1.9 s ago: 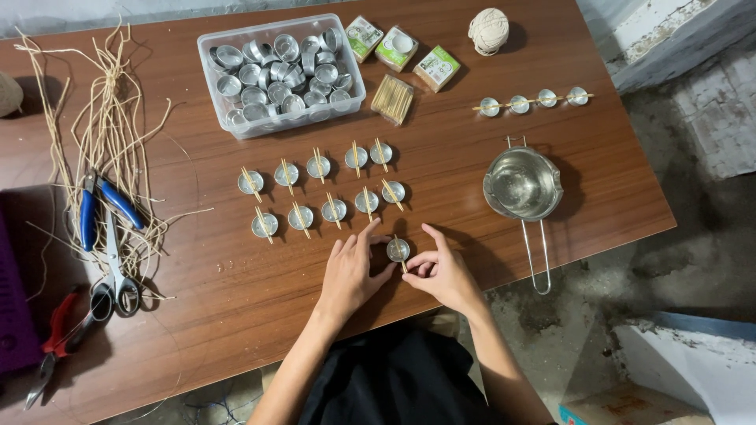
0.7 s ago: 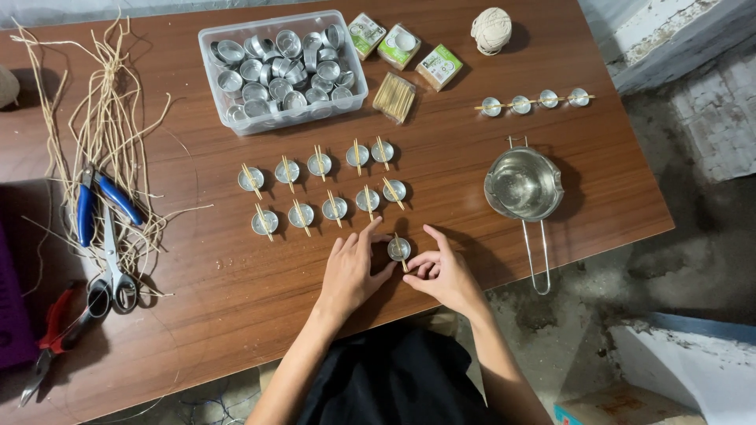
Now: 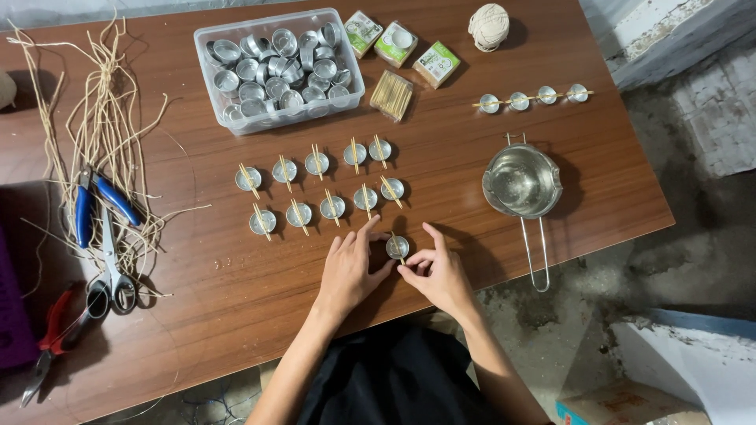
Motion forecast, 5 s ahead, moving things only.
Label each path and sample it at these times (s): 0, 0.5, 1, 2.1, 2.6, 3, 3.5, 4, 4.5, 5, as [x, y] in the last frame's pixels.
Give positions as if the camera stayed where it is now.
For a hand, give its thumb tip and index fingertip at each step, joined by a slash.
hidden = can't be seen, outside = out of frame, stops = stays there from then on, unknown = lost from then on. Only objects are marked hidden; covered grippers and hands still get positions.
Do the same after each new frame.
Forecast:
steel melting pot with wire handle: [521, 181] [521, 181] [521, 181] [522, 185] [487, 214] [476, 220] [460, 226] stops
right hand: [403, 270]/[423, 224] [403, 270]/[424, 225] [405, 273]/[427, 227] [517, 224]/[518, 233] [489, 264]/[491, 262] [475, 274]/[480, 270] [462, 282]/[465, 278] stops

